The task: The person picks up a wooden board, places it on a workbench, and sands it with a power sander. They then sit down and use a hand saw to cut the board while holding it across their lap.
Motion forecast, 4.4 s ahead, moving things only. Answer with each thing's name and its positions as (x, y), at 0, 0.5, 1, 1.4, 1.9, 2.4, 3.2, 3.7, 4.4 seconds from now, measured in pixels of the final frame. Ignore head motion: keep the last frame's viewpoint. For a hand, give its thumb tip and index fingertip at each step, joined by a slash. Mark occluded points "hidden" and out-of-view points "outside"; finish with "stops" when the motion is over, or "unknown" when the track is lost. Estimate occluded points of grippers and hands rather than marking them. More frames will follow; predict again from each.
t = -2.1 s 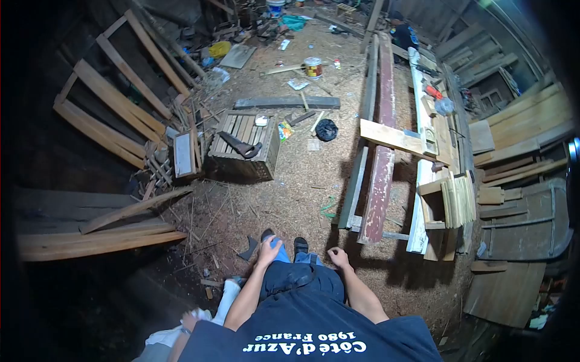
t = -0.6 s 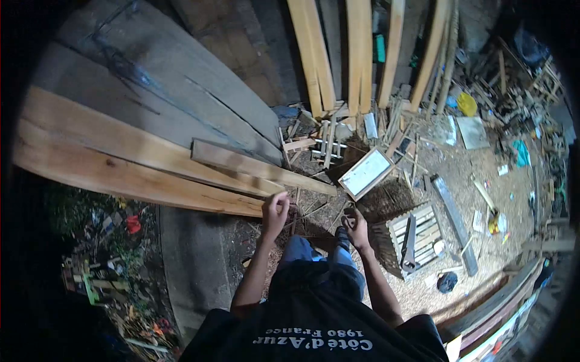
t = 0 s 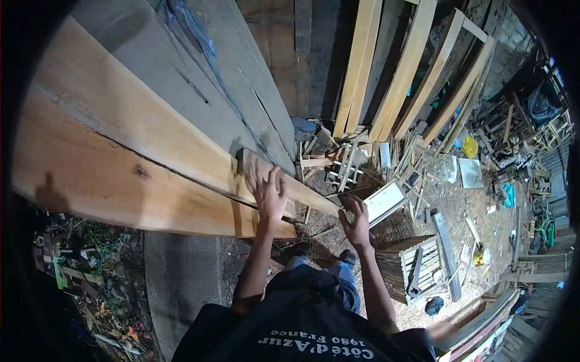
long wooden board: (295, 188) (299, 189) (339, 187) (384, 211) (399, 240) (401, 297) (359, 336) (374, 351) outside
left hand: (283, 179)/(279, 166) (280, 174)/(267, 168) (353, 194)/(344, 166) (398, 208)/(397, 199) (422, 262)/(431, 228) (404, 284)/(424, 265) outside outside outside
right hand: (341, 210)/(346, 197) (318, 200)/(322, 187) (346, 210)/(369, 179) (436, 221)/(449, 211) (460, 251)/(473, 240) (487, 333)/(495, 333) outside outside outside

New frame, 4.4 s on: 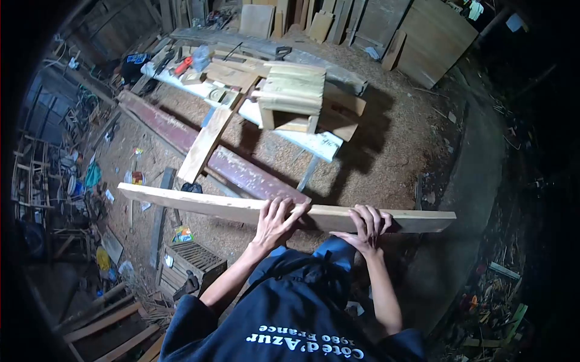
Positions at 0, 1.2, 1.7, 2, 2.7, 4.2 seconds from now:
long wooden board: (290, 214) (368, 41) (332, 20) (313, 6) outside (220, 2)
left hand: (292, 220)/(306, 202) (386, 45)/(385, 37) (355, 20)/(354, 15) (327, 3)/(318, 8) outside (234, 2)/(223, 5)
right hand: (334, 228)/(351, 209) (404, 52)/(402, 46) (370, 20)/(355, 12) (339, 6)/outside outside (217, 1)/(213, 3)

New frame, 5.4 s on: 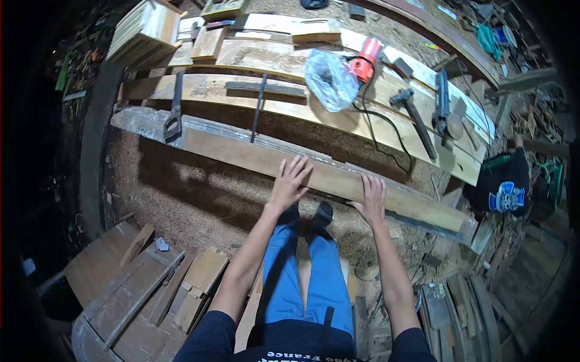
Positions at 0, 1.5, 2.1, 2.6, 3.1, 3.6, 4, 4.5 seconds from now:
long wooden board: (324, 178) (356, 189) (356, 190) (325, 180) (350, 186) stops
black angle grinder with sanding disc: (442, 101) (442, 101) (442, 101) (442, 101) (442, 101) (442, 101) (441, 99) (464, 105)
left hand: (307, 188)/(312, 162) (379, 216)/(380, 191) (390, 205)/(391, 187) (297, 180)/(296, 163) (368, 173)/(367, 164) (453, 107)/(445, 101) (446, 108)/(432, 105) (464, 116)/(451, 102)
right hand: (349, 203)/(364, 173) (387, 222)/(400, 202) (417, 211)/(431, 201) (340, 192)/(355, 176) (426, 188)/(435, 187) (473, 119)/(471, 104) (442, 95)/(437, 91) (470, 100)/(468, 93)

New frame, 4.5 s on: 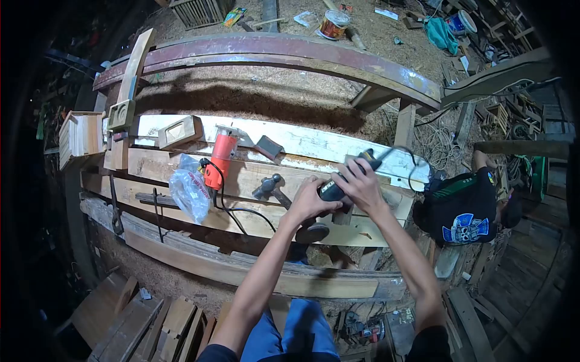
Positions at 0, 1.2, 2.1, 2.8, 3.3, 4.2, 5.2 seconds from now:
black angle grinder with sanding disc: (335, 188) (242, 345) outside outside outside outside outside
left hand: (337, 202)/(324, 182) outside outside outside/(295, 358) outside outside outside
right hand: (342, 182)/(337, 174) (236, 361)/(271, 349) outside outside outside outside outside

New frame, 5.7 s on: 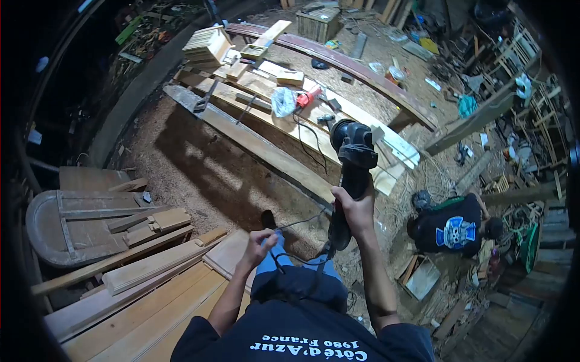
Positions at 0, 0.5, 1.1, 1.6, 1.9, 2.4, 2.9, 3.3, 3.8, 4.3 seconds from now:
black angle grinder with sanding disc: (353, 179) (245, 115) (227, 96) (220, 106) (202, 108) (201, 117) (207, 123) stops
left hand: (275, 233)/(274, 241) (220, 165)/(225, 160) (204, 135)/(202, 123) (195, 138)/(197, 124) (183, 137)/(186, 130) (184, 151)/(187, 139) (195, 146)/(197, 146) (195, 142)/(195, 143) (196, 143)/(196, 144) (196, 141)/(196, 140)
right hand: (334, 186)/(348, 175) (232, 120)/(240, 121) (216, 100)/(222, 100) (211, 109)/(222, 104) (194, 110)/(208, 104) (195, 119)/(205, 115) stops

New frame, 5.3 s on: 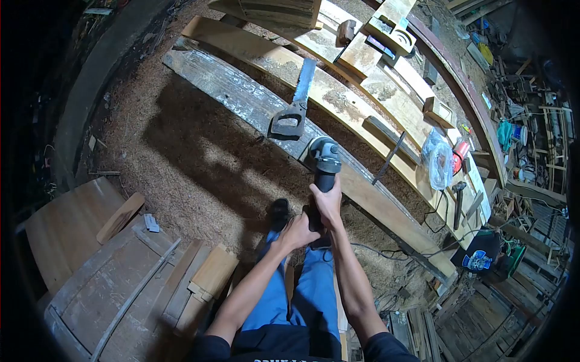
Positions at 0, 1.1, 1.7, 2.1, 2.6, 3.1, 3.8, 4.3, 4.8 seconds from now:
black angle grinder with sanding disc: (324, 181) (324, 190) (315, 190) (324, 190) (333, 197) (340, 199) (339, 201) (362, 219) (362, 223)
left hand: (317, 232)/(304, 217) (318, 240)/(306, 225) (312, 240)/(303, 229) (317, 240)/(306, 225) (326, 246)/(312, 231) (332, 248)/(317, 229) (327, 247)/(319, 223) (352, 263)/(337, 239) (353, 265)/(340, 245)
right hand: (311, 182)/(327, 173) (311, 194)/(326, 182) (305, 195)/(320, 183) (313, 195)/(328, 184) (323, 202)/(338, 190) (329, 203)/(343, 194) (329, 204)/(343, 195) (354, 223)/(365, 215) (356, 228)/(368, 218)

